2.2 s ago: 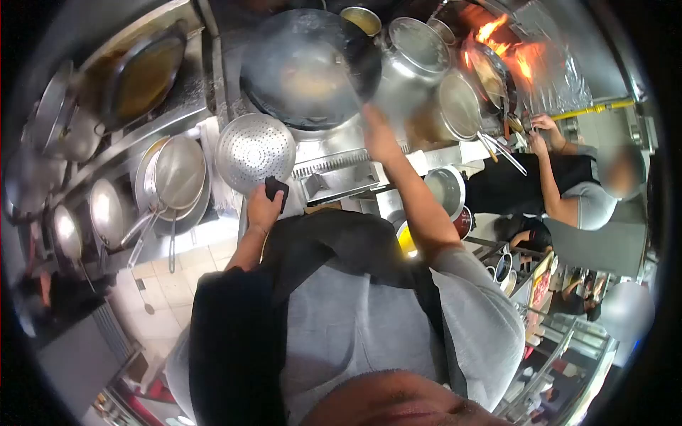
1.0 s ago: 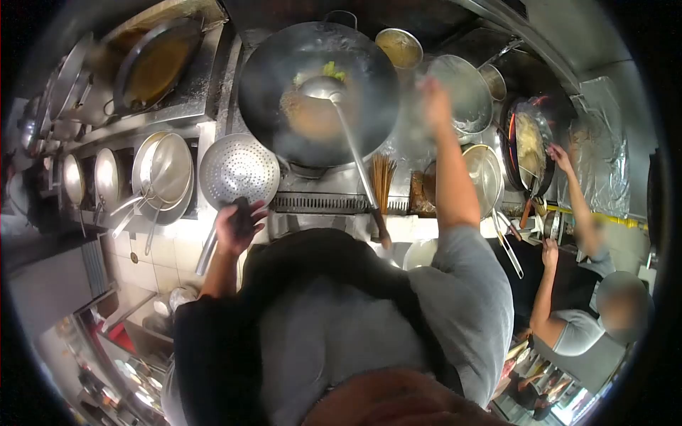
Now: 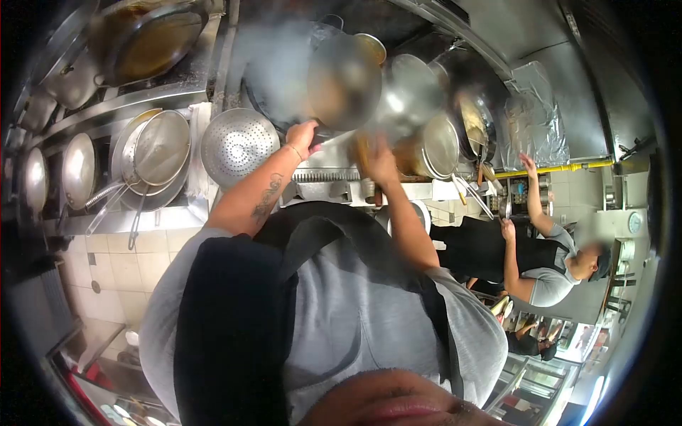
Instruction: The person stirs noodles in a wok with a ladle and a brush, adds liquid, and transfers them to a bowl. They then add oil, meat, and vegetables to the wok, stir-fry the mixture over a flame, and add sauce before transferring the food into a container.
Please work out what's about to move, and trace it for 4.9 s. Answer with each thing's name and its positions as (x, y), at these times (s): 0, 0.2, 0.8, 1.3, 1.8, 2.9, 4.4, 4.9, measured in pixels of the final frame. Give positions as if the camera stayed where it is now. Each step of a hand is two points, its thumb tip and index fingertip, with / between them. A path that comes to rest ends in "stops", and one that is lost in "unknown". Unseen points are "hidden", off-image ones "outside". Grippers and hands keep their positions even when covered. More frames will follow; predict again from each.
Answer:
large black wok: (309, 80) (310, 83) (309, 105) (306, 103) (312, 98) (316, 85) stops
long steel ladle with wooden grip: (327, 85) (328, 87) (331, 94) (334, 100) (353, 83) (322, 93) (423, 84) (434, 90)
small black cloth pot holder: (314, 136) (314, 137) (304, 183) (299, 186) (305, 175) (294, 142) (312, 137) (235, 182)
left hand: (316, 121)/(316, 125) (317, 123)/(318, 127) (304, 169)/(305, 173) (299, 172)/(301, 173) (306, 160)/(308, 166) (289, 117)/(300, 133) (313, 119)/(315, 129) (227, 160)/(240, 171)
right hand: (368, 153)/(376, 130) (358, 164)/(361, 139) (379, 185)/(380, 157) (391, 190)/(389, 164) (396, 178)/(400, 152) (381, 164)/(376, 142) (417, 124)/(419, 118) (433, 132)/(442, 123)

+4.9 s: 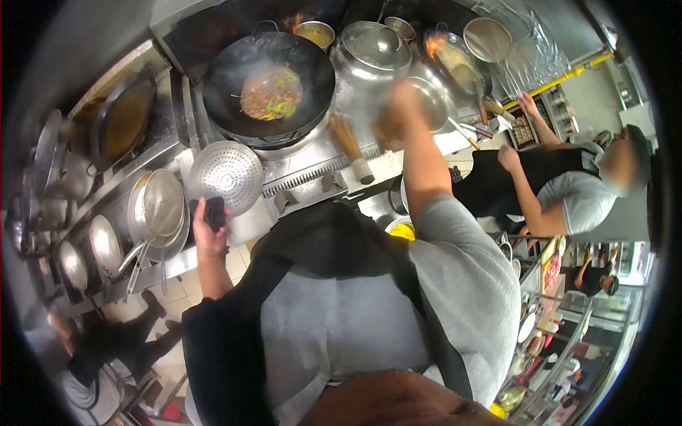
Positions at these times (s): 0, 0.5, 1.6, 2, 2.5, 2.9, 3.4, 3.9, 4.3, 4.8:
large black wok: (269, 85) (269, 85) (269, 85) (269, 85) (269, 85) (269, 85) (269, 85) (263, 90) (266, 90) (257, 116)
long steel ladle with wooden grip: (382, 45) (372, 57) (452, 371) (447, 372) (443, 373) (455, 367) (385, 175) (271, 23) (270, 16) (258, 124)
small black cloth pot holder: (215, 213) (234, 206) (425, 356) (425, 357) (423, 354) (416, 354) (306, 257) (275, 145) (279, 143) (273, 163)
left hand: (201, 198)/(217, 202) (232, 186)/(245, 200) (418, 365)/(415, 359) (418, 365)/(417, 360) (417, 361)/(416, 355) (407, 364)/(410, 354) (319, 258)/(317, 258) (261, 125)/(277, 139) (272, 126)/(278, 133) (263, 147)/(269, 149)
right hand: (399, 88)/(406, 75) (372, 141)/(380, 121) (388, 402)/(407, 400) (383, 403)/(400, 399) (384, 407)/(398, 401) (392, 410)/(405, 400) (378, 301)/(390, 270) (330, 153)/(335, 116) (338, 138)/(337, 99) (360, 182)/(341, 153)

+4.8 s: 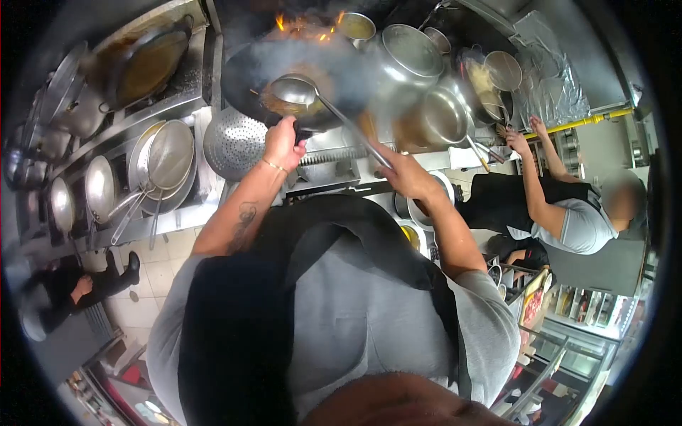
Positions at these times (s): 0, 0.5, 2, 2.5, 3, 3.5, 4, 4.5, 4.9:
large black wok: (292, 85) (301, 57) (302, 79) (302, 82) (302, 72) (301, 64) (301, 64) (297, 56) (299, 63)
long steel ladle with wooden grip: (296, 91) hidden (316, 65) (311, 71) (331, 45) (298, 58) (294, 46) (312, 32) (278, 68)
small black cloth pot holder: (300, 132) hidden (296, 155) (294, 155) (294, 136) (271, 159) (264, 147) (297, 118) (300, 116)
left hand: (295, 115)/(300, 118) (292, 120)/(297, 125) (294, 140)/(296, 141) (292, 141)/(295, 145) (291, 122)/(293, 126) (268, 139)/(279, 154) (261, 127)/(271, 141) (296, 96)/(302, 110) (298, 99)/(301, 110)
right hand: (383, 169)/(371, 137) (393, 152)/(380, 126) (378, 144)/(372, 115) (393, 150)/(381, 120) (391, 140)/(389, 110) (343, 105)/(340, 95) (335, 92)/(330, 83) (350, 97)/(352, 74) (350, 121)/(341, 102)

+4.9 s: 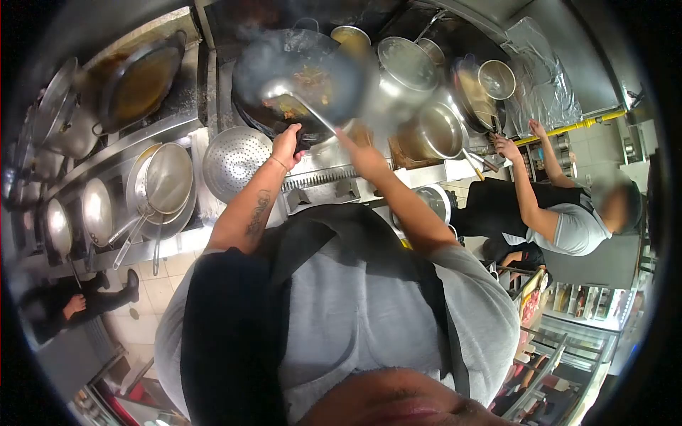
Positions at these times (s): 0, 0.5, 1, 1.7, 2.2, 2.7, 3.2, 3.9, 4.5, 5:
large black wok: (298, 85) (302, 88) (301, 101) (308, 123) (310, 129) (312, 125) (318, 110) (298, 116) (301, 118) (296, 121)
long steel ladle with wooden grip: (277, 91) (310, 90) (310, 95) (330, 71) (365, 61) (367, 83) (316, 91) (332, 110) (297, 87) (323, 115)
small black cloth pot holder: (300, 141) (301, 142) (298, 166) (295, 193) (298, 207) (300, 193) (303, 158) (296, 164) (283, 168) (281, 166)
left hand: (299, 123)/(302, 134) (301, 127)/(303, 134) (295, 153)/(297, 157) (290, 178)/(292, 181) (295, 187)/(298, 190) (296, 177)/(299, 181) (316, 157)/(320, 165) (289, 152)/(295, 160) (293, 167)/(296, 177) (295, 166)/(298, 175)
right hand: (350, 144)/(342, 125) (364, 166)/(362, 138) (370, 176)/(364, 150) (375, 187)/(375, 159) (389, 193)/(389, 177) (405, 194)/(405, 170) (344, 158)/(339, 142) (388, 160)/(380, 146) (386, 162)/(368, 141) (385, 164)/(377, 151)

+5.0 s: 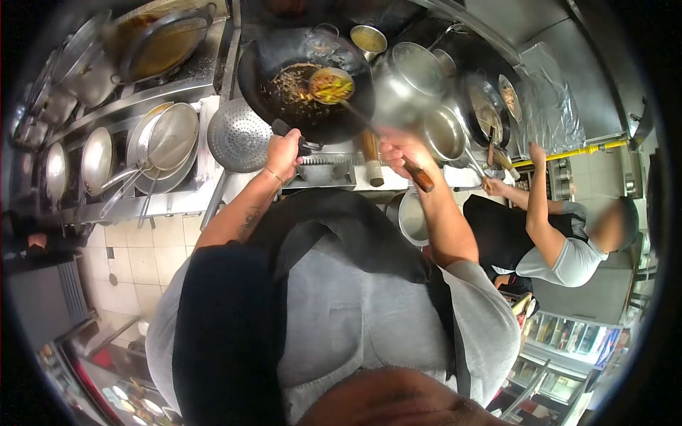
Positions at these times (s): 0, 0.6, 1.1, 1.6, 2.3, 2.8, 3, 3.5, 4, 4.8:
large black wok: (306, 85) (308, 80) (305, 70) (322, 73) stops
long steel ladle with wooden grip: (331, 86) (305, 24) (342, 78) (430, 390) outside outside outside (371, 420) (391, 37) (369, 32)
small black cloth pot holder: (285, 130) (273, 120) (302, 163) (325, 199) (311, 315) (321, 321) (316, 321) (304, 276) (259, 166) (232, 141)
left hand: (298, 132)/(299, 141) (289, 121)/(286, 132) (303, 109)/(305, 114) (341, 191)/(336, 201) (335, 320)/(323, 315) (331, 328)/(318, 320) (334, 325)/(322, 318) (317, 286)/(302, 273) (271, 157)/(273, 163) (231, 128)/(235, 135)
right hand: (384, 139)/(378, 128) (365, 124)/(353, 104) (342, 171)/(345, 150) (330, 411)/(358, 399) outside outside (257, 423)/outside (291, 408)/(289, 409) (397, 119)/(406, 100) (376, 68)/(377, 70)

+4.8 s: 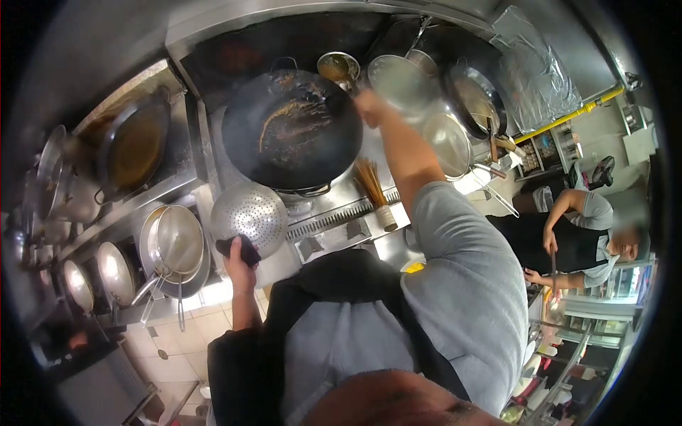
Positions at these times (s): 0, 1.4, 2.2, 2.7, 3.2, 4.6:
long steel ladle with wooden grip: (338, 69) (331, 136) (397, 87) (346, 110) (410, 88) (398, 87)
small black cloth pot holder: (241, 250) hidden (312, 232) (320, 203) (221, 290) (273, 269)
left hand: (235, 240)/(241, 241) outside (315, 241)/(314, 213) (321, 211)/(317, 190) (229, 283)/(226, 280) (230, 288)/(209, 286)
right hand: (357, 108)/(359, 111) (397, 197)/(389, 187) (403, 116)/(401, 119) (408, 174)/(397, 177) (417, 121)/(418, 118) (412, 116)/(410, 122)

